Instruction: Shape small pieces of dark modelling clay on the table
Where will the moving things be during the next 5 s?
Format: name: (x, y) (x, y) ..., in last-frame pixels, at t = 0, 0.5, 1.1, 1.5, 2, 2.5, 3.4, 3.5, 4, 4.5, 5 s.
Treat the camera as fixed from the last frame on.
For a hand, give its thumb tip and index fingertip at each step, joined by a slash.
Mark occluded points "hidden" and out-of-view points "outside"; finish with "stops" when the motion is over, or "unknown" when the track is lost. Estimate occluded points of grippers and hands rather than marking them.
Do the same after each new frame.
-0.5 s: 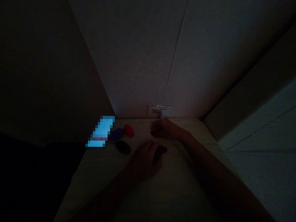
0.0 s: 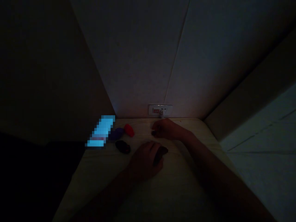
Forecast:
large dark brown clay lump: (160, 155) (158, 147) (157, 148) (159, 154) (157, 152) (157, 153) (149, 149) (150, 149) (152, 152) stops
small dark clay piece: hidden hidden hidden hidden hidden hidden (177, 141) (175, 141) (175, 143) (171, 137) (174, 140)
left hand: (160, 159)/(162, 149) (159, 152)/(159, 143) (158, 150)/(161, 141) (164, 158)/(165, 149) (161, 155)/(161, 147) (161, 155)/(162, 148) (154, 147)/(155, 145) (154, 147)/(155, 143) (156, 149)/(157, 147) (158, 152)/(158, 143) (160, 151)/(160, 142)
right hand: (156, 135)/(155, 134) (158, 126)/(157, 125) (166, 152)/(162, 147) (169, 154)/(167, 156) (165, 154)/(163, 149) (165, 152)/(165, 151) (173, 142)/(174, 143) (176, 137)/(176, 137) (173, 138)/(175, 141) (177, 134)/(172, 134) (174, 135)/(175, 140)

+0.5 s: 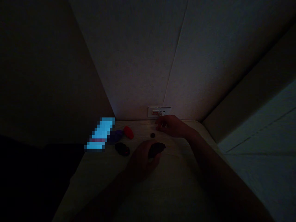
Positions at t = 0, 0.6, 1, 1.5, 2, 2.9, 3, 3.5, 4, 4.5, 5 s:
large dark brown clay lump: (156, 149) (156, 150) (157, 156) (154, 153) (155, 154) (147, 150) (148, 151) (150, 154) (150, 154) (150, 152) (151, 150)
small dark clay piece: hidden hidden hidden hidden hidden (175, 143) (174, 143) (174, 145) (169, 139) (172, 142) (171, 143)
left hand: (158, 154)/(158, 145) (157, 152)/(159, 143) (163, 160)/(164, 150) (159, 157)/(160, 149) (160, 157)/(161, 150) (153, 149)/(154, 146) (153, 149)/(154, 145) (154, 151)/(156, 149) (157, 154)/(157, 145) (159, 152)/(158, 143) (157, 150)/(157, 144)
right hand: (157, 129)/(156, 127) (164, 153)/(160, 148) (167, 156)/(165, 158) (164, 156)/(162, 151) (164, 154)/(163, 153) (172, 144)/(173, 145) (174, 139)/(174, 139) (171, 140)/(173, 143) (175, 136)/(171, 136) (172, 137)/(173, 142) (173, 136)/(170, 141)

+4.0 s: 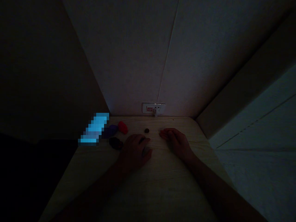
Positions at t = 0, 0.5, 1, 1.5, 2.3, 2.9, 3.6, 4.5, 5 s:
large dark brown clay lump: (144, 149) (144, 147) (145, 146) (140, 145) (139, 145) (141, 147) stops
small dark clay ball: (147, 131) (147, 131) (147, 131) (147, 131) (147, 131) (147, 131) hidden (142, 125) (139, 126)
small dark clay piece: (162, 134) (165, 137) (164, 138) (162, 134) (162, 136) (163, 134) (137, 108) (138, 120) (138, 126)
left hand: (150, 148)/(150, 140) (152, 147)/(152, 139) (150, 144)/(151, 139) (145, 142)/(147, 138) (144, 140)/(146, 137) (142, 136)/(144, 133) (135, 97)/(150, 95) (135, 123)/(133, 130) (140, 127)/(142, 123)
right hand: (168, 131)/(164, 132) (165, 132)/(167, 137) (166, 131)/(163, 137) (162, 135)/(162, 132) (164, 134)/(163, 136) (165, 132)/(163, 133) (138, 112)/(133, 109) (143, 130)/(140, 125) (138, 132)/(137, 122)

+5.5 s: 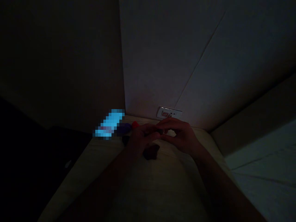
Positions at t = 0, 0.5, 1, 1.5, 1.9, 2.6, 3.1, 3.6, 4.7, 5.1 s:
small dark clay ball: (160, 131) (182, 155) (179, 162) (178, 159) (178, 159) (179, 161) (180, 163) (179, 162) (178, 159) (177, 157)
small dark clay piece: (158, 131) (180, 154) (177, 161) (176, 159) (176, 159) (178, 160) (178, 162) (178, 161) (176, 158) (176, 157)
left hand: (161, 133)/(159, 129) (184, 160)/(181, 150) (180, 165)/(177, 157) (178, 163)/(177, 155) (177, 163)/(177, 155) (176, 160)/(177, 156) (176, 161)/(176, 159) (177, 161)/(176, 159) (178, 163)/(178, 153) (177, 160)/(176, 155)
right hand: (158, 138)/(156, 129) (181, 162)/(183, 150) (181, 169)/(180, 158) (180, 163)/(180, 156) (180, 161)/(179, 157) (176, 168)/(178, 158) (175, 170)/(178, 159) (175, 169)/(177, 157) (183, 160)/(179, 173) (181, 163)/(177, 151)

